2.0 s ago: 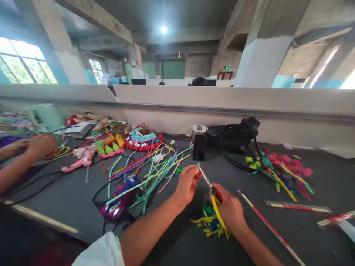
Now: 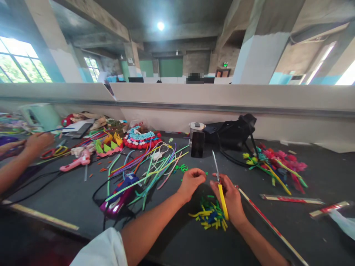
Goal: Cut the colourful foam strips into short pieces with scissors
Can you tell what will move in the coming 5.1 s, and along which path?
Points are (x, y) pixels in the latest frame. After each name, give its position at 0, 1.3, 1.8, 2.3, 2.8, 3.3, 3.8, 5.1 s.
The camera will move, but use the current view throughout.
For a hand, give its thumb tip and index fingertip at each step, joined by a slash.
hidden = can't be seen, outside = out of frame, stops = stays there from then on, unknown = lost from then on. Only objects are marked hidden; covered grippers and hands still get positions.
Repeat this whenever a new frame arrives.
yellow-handled scissors: (219, 184) (228, 182) (210, 184) (210, 185) (210, 185) (216, 182) (223, 179) (212, 183)
short green fuzzy strip piece: (206, 174) (213, 184) (195, 160) (196, 161) (196, 161) (200, 166) (210, 182) (198, 162)
left hand: (206, 178)/(206, 178) (213, 186)/(212, 188) (195, 164)/(195, 166) (196, 164)/(196, 167) (197, 165)/(196, 168) (201, 169)/(201, 171) (210, 185)/(212, 187) (197, 166)/(197, 168)
right hand: (213, 183)/(214, 176) (216, 181)/(218, 173) (210, 187)/(210, 179) (210, 188)/(208, 182) (211, 189)/(208, 182) (212, 184)/(212, 179) (215, 182)/(217, 174) (211, 186)/(210, 180)

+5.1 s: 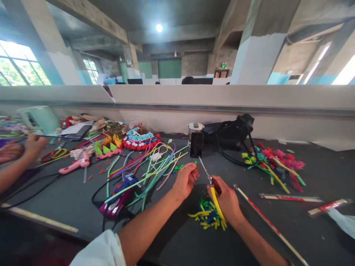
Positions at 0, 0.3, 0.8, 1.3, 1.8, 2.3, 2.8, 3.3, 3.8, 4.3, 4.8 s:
yellow-handled scissors: (211, 183) (210, 185) (209, 186) (209, 187) (209, 186) (218, 180) (220, 179) (219, 180) (220, 179) (222, 181) (212, 184)
short green fuzzy strip piece: hidden hidden hidden hidden hidden hidden hidden hidden (210, 184) (210, 184) (195, 162)
left hand: (196, 166)/(195, 168) (196, 164)/(196, 169) (196, 164)/(196, 168) (196, 165)/(196, 169) (195, 165)/(195, 169) (191, 165)/(191, 167) (205, 191)/(208, 189) (208, 194)/(209, 193) (210, 187)/(211, 188) (211, 190)/(211, 191) (196, 166)/(196, 167)
right hand: (210, 186)/(209, 180) (211, 189)/(208, 181) (212, 190)/(208, 183) (212, 191)/(208, 183) (211, 190)/(208, 183) (215, 183)/(214, 179) (217, 182)/(216, 177) (215, 182)/(215, 177) (214, 182)/(215, 175) (214, 182)/(215, 173) (210, 185)/(210, 179)

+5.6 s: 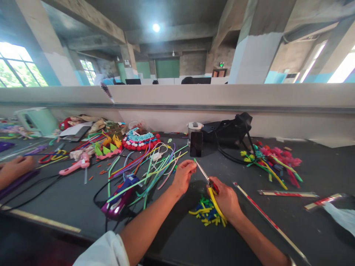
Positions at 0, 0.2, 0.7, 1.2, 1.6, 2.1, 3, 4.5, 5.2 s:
yellow-handled scissors: (210, 183) (209, 183) (209, 183) (209, 184) (211, 182) (208, 184) (221, 179) (212, 182) (208, 184)
short green fuzzy strip piece: (195, 160) (195, 160) (194, 160) (194, 160) (194, 160) (195, 160) (209, 180) (195, 160) (195, 160)
left hand: (196, 165)/(196, 166) (196, 165)/(196, 167) (196, 164)/(195, 166) (196, 165)/(195, 166) (195, 165)/(195, 165) (196, 165)/(195, 166) (210, 184)/(208, 185) (196, 163)/(195, 166) (196, 163)/(195, 166)
right hand: (210, 187)/(207, 181) (210, 187)/(207, 182) (210, 186)/(208, 179) (210, 188)/(207, 182) (211, 186)/(209, 181) (210, 188)/(207, 182) (214, 181)/(215, 173) (210, 184)/(210, 178) (211, 188)/(208, 180)

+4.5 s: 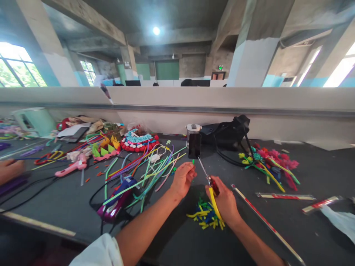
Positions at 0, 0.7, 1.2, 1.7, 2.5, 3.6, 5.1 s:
yellow-handled scissors: (210, 184) (206, 186) (206, 187) (207, 187) (206, 187) (206, 187) (225, 182)
short green fuzzy strip piece: (194, 163) (193, 162) (193, 162) (193, 162) (193, 162) (194, 162) (209, 185)
left hand: (194, 165)/(193, 168) (194, 166)/(193, 169) (194, 166)/(192, 169) (194, 166)/(193, 169) (193, 165)/(193, 170) (195, 166)/(193, 170) (211, 187)/(207, 189)
right hand: (209, 186)/(208, 180) (209, 190)/(206, 182) (209, 191)/(206, 184) (209, 191)/(206, 183) (208, 190)/(206, 184) (210, 192)/(205, 186) (212, 182)/(215, 175)

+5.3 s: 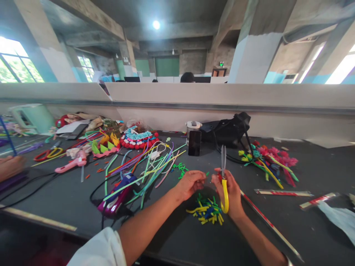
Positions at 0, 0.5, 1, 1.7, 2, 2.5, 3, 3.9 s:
yellow-handled scissors: (224, 178) (206, 181) (206, 182) (205, 183) (206, 182) (206, 183) (206, 183) (220, 176)
short green fuzzy strip piece: (207, 174) (193, 159) (193, 159) (193, 159) (193, 159) (193, 160) (193, 159) (203, 169)
left hand: (207, 176)/(205, 177) (194, 164)/(193, 166) (193, 164)/(192, 166) (194, 164)/(193, 167) (194, 164)/(193, 167) (194, 164)/(193, 167) (194, 164)/(194, 167) (203, 173)/(202, 174)
right hand: (215, 177)/(216, 172) (209, 186)/(207, 178) (210, 186)/(207, 178) (209, 187)/(206, 180) (210, 187)/(207, 179) (209, 188)/(206, 181) (209, 187)/(206, 181) (211, 177)/(212, 173)

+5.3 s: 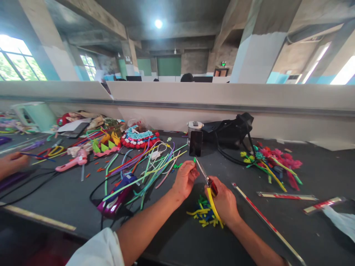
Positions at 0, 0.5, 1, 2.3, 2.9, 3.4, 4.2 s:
yellow-handled scissors: (209, 184) (207, 185) (207, 186) (217, 179) (219, 179) (218, 178) (222, 178)
short green fuzzy strip piece: (195, 160) (195, 160) (195, 160) (186, 169) hidden hidden hidden
left hand: (195, 164)/(193, 165) (195, 164)/(195, 166) (196, 164)/(195, 166) (183, 171)/(184, 172) (210, 199)/(217, 199) (209, 197)/(209, 197) (207, 186)/(208, 185)
right hand: (209, 187)/(208, 180) (207, 189)/(205, 182) (207, 190)/(204, 185) (213, 183)/(212, 179) (214, 182)/(213, 178) (213, 182)/(212, 177) (215, 180)/(215, 175)

